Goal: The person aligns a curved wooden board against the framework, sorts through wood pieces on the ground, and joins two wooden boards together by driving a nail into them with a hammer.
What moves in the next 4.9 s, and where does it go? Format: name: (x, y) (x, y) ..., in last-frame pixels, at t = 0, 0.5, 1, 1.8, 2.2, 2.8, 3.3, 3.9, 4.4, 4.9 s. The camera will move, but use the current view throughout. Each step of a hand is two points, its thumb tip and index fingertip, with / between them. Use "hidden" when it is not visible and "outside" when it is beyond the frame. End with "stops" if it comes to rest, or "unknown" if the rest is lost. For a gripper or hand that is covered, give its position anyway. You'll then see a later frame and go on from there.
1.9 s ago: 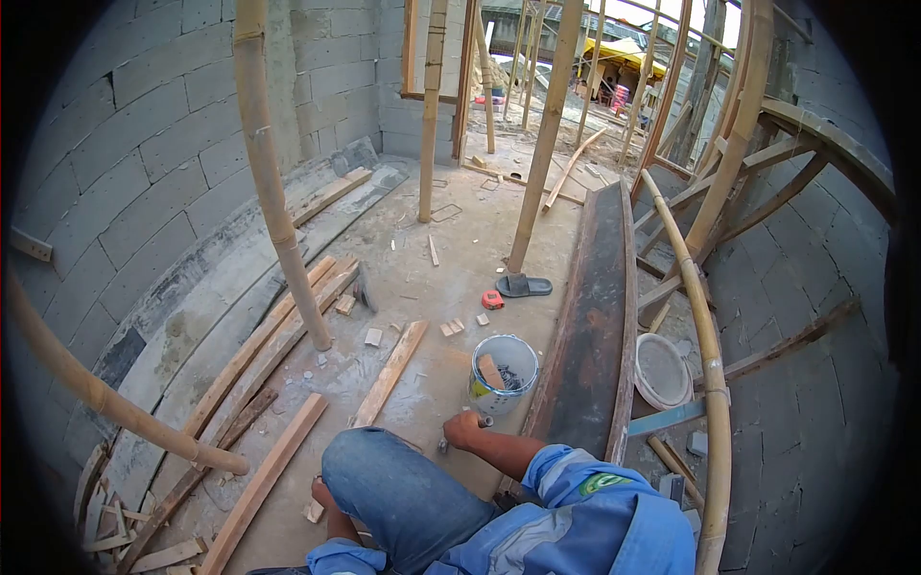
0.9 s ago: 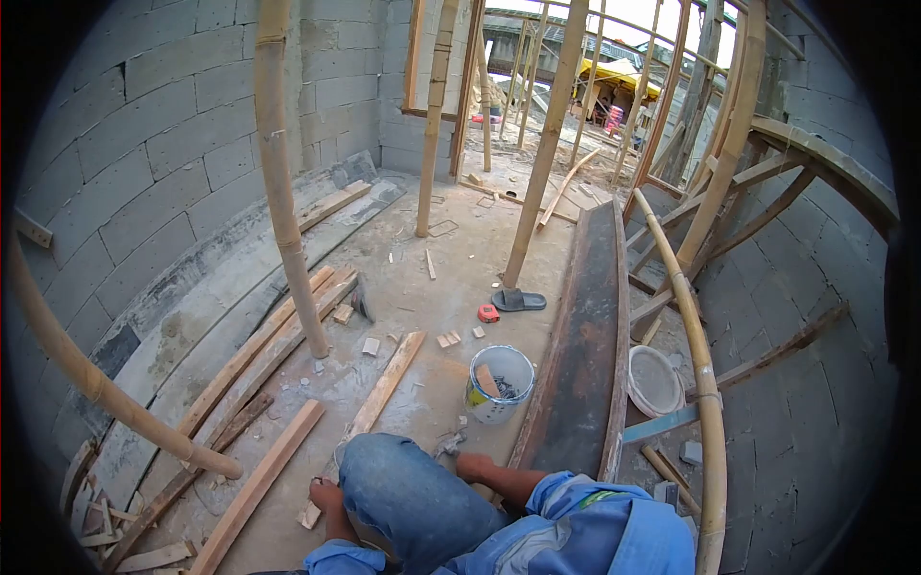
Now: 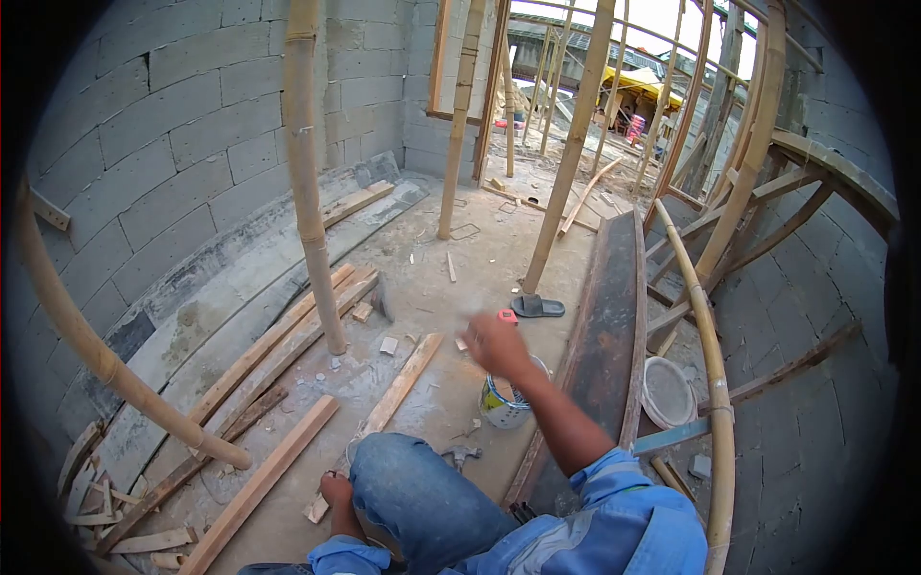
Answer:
claw hammer: (460, 460) (461, 461) (460, 462) (466, 456) (376, 414) (311, 458) (312, 462) (336, 459) stops
right hand: (461, 342)/(463, 324) (464, 490)/(468, 484) (458, 490)/(464, 487) (460, 468)/(467, 472) (391, 426)/(402, 431) (327, 459)/(327, 446) (324, 463)/(324, 452) (343, 464)/(342, 455) (350, 470)/(346, 459) (350, 470)/(348, 458)

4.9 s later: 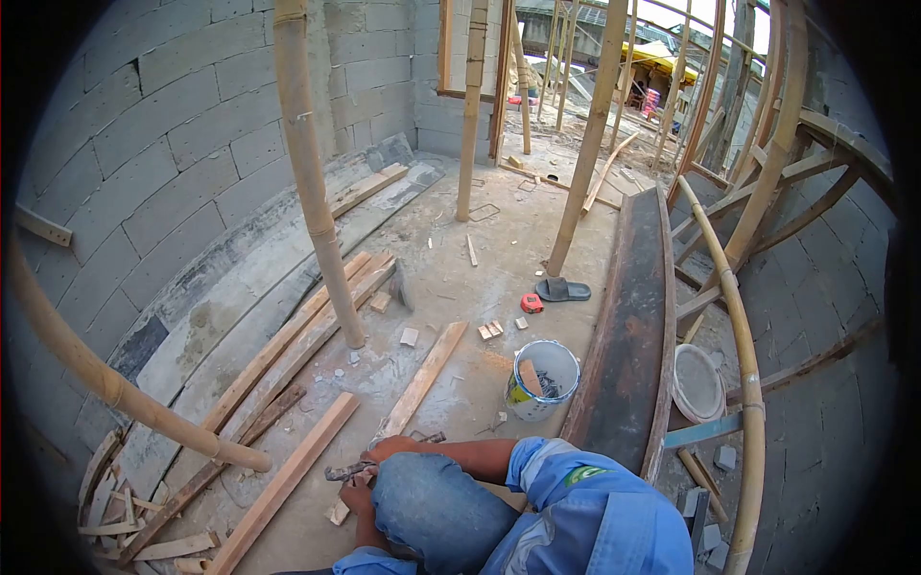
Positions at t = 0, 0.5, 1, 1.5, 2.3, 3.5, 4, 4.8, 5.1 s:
claw hammer: (360, 466) (361, 462) (350, 471) (326, 463) (343, 467) (333, 468) (346, 468) (458, 435) (486, 457)
left hand: (357, 475)/(358, 478) (358, 475)/(359, 480) (362, 476)/(361, 476) (353, 476)/(353, 476) (360, 481)/(349, 479) (364, 488)/(345, 486) (368, 487)/(345, 485) (348, 472)/(352, 480) (317, 501)/(318, 508)
right hand: (372, 475)/(369, 462) (370, 472)/(367, 459) (362, 469)/(357, 460) (338, 465)/(335, 455) (355, 466)/(349, 458) (346, 470)/(341, 460) (356, 469)/(354, 458) (470, 457)/(488, 457) (484, 419)/(490, 416)

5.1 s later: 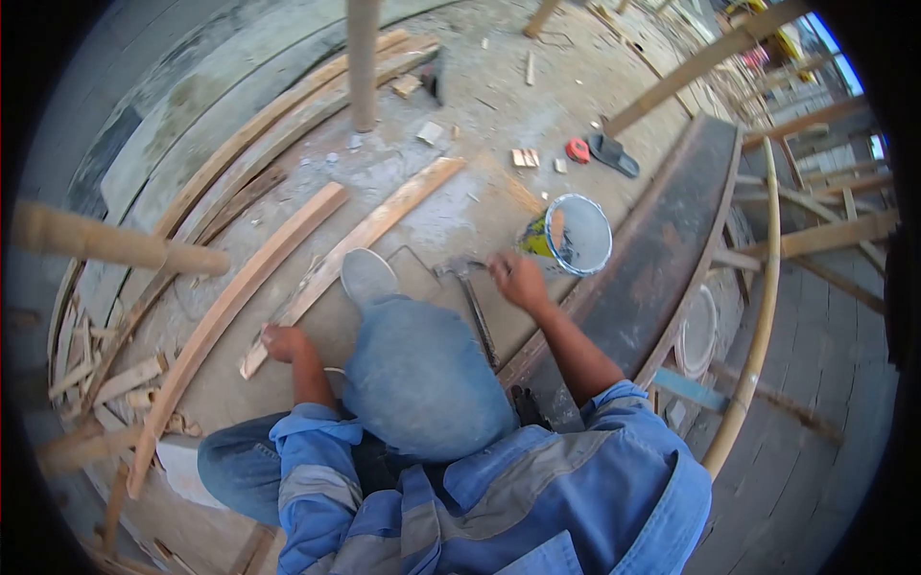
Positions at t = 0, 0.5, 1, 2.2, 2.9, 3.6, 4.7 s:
claw hammer: (473, 303) (473, 303) (473, 303) (473, 303) (473, 303) (473, 303) (354, 240)
small reddish wooden block: (557, 229) (557, 227) (508, 233) (465, 251) stops
left hand: (271, 319)/(272, 325) (280, 318)/(273, 329) (284, 316)/(275, 331) (289, 321)/(269, 333) (350, 269)/(348, 260) (329, 262)/(332, 265) (323, 267)/(325, 265)
right hand: (496, 264)/(502, 262) (555, 239)/(559, 224) (509, 246)/(525, 225) (565, 224)/(569, 226) (361, 250)/(364, 257) (447, 299)/(460, 292) (371, 267)/(349, 237)

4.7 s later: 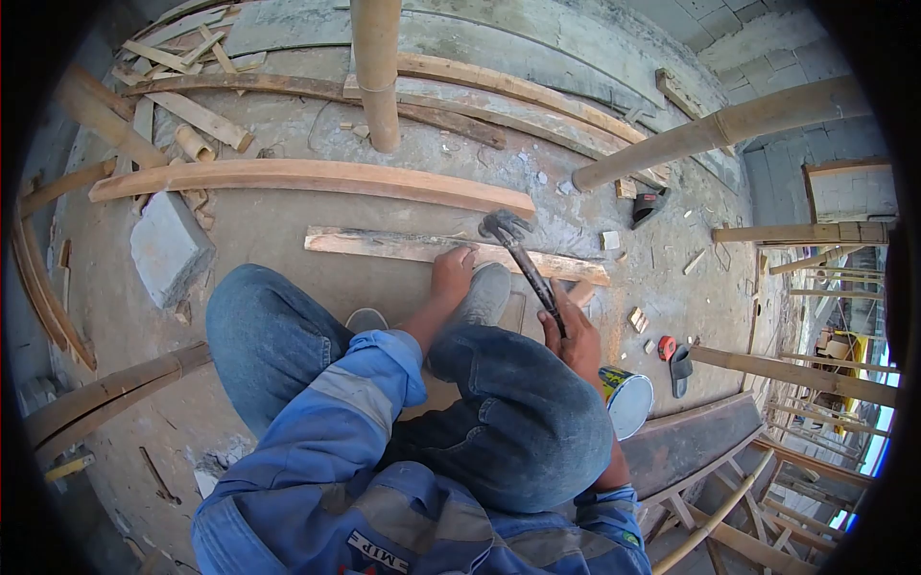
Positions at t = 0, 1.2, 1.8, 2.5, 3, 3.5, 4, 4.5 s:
claw hammer: (530, 270) (510, 256) (524, 254) (520, 278) (541, 341) (545, 372) stops
short weathered wooden board: (458, 250) (458, 250) (458, 250) (458, 250) (463, 244) (424, 235) (422, 248) (419, 255)
left hand: (474, 253)/(475, 251) (456, 266)/(451, 250) (447, 275)/(447, 240) (445, 271)/(447, 239) (442, 244)/(446, 234) (419, 243)/(408, 232) (412, 247)/(406, 244) (528, 300)/(538, 278)
right hand: (544, 316)/(557, 282) (532, 309)/(542, 271) (532, 300)/(540, 266) (531, 322)/(540, 294) (524, 393)/(526, 391) (618, 400)/(617, 397) (598, 394)/(598, 393) (629, 386)/(634, 374)

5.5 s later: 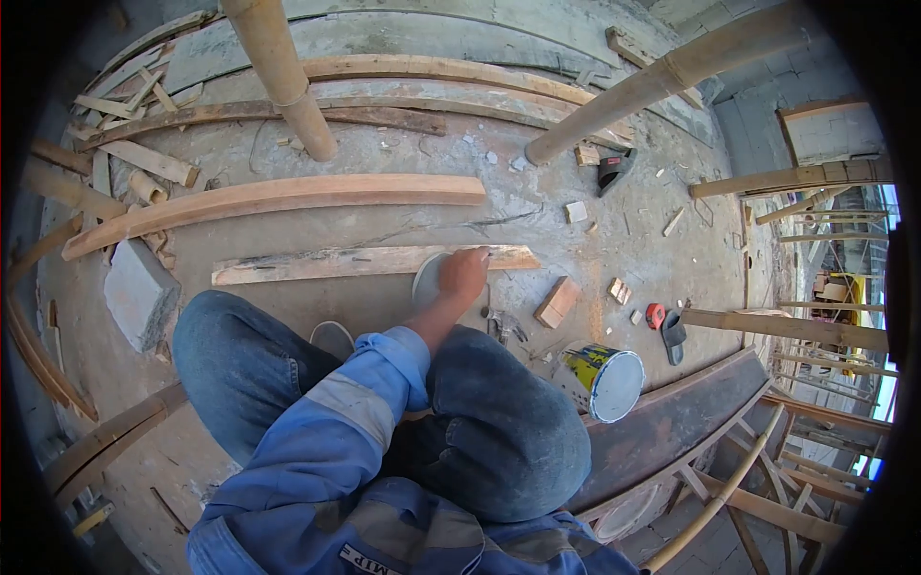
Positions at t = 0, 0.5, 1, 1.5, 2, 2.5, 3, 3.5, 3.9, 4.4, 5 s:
claw hammer: (504, 331) (546, 281) (515, 279) (519, 290) (519, 298) (540, 283) (525, 288) (511, 297) (534, 294) (522, 294) (504, 294)
left hand: (488, 257)/(485, 252) (487, 257)/(484, 251) (487, 259)/(481, 262) (480, 265)/(476, 259) (443, 269)/(421, 248) (445, 265)/(422, 242) (445, 267)/(422, 243) (443, 271)/(422, 248) (403, 262)/(397, 272) (386, 261)/(380, 272) (356, 261)/(353, 274)
right hand: (511, 396)/(523, 397) (550, 337)/(563, 319) (532, 332)/(539, 300) (538, 337)/(547, 307) (539, 336)/(545, 307) (546, 335)/(559, 307) (538, 333)/(546, 305) (530, 338)/(537, 308) (536, 345)/(554, 318) (528, 340)/(545, 310) (516, 341)/(530, 315)

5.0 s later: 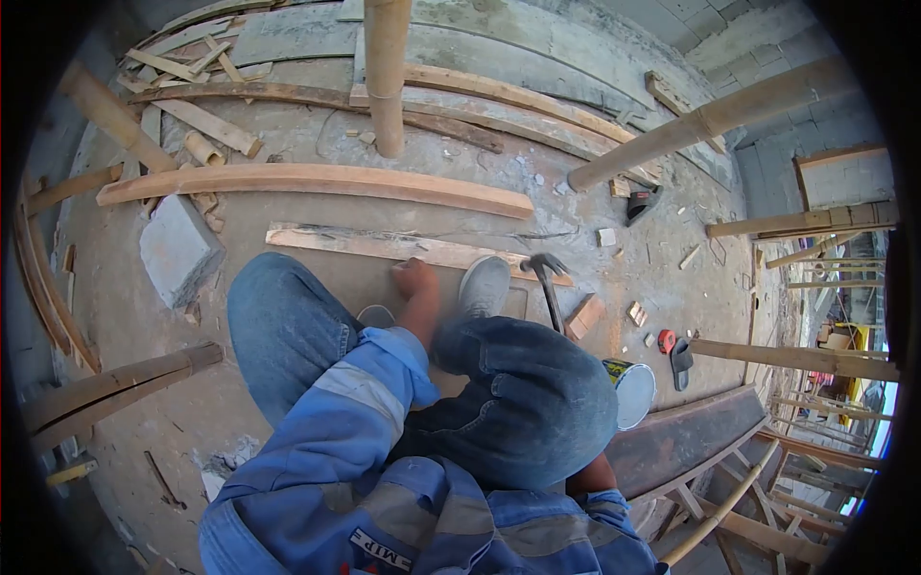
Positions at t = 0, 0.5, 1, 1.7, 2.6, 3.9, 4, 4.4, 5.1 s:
short weathered wooden board: (410, 249) (416, 248) (424, 238) (542, 83) (665, 128) (580, 125) (587, 133) (566, 152) (538, 151)
long smooth reddish wooden board: (312, 178) (312, 178) (312, 178) (291, 176) (318, 72) (294, 21) (308, 31) (299, 58) (245, 116)
left hand: (411, 253)/(405, 265) (395, 244)/(378, 262) (384, 235)/(386, 242) (476, 185)/(459, 165) (316, 74)/(302, 23) (218, 82)/(159, 5) (240, 87)/(186, 7) (256, 108)/(229, 21) (230, 246)/(121, 146)
right hand: (553, 340)/(567, 318) (503, 290)/(510, 272) (469, 250)/(467, 235) (568, 226)/(598, 201) (595, 264)/(617, 240) (611, 256)/(640, 248) (613, 261)/(643, 252) (605, 266)/(631, 257) (594, 270)/(613, 258)

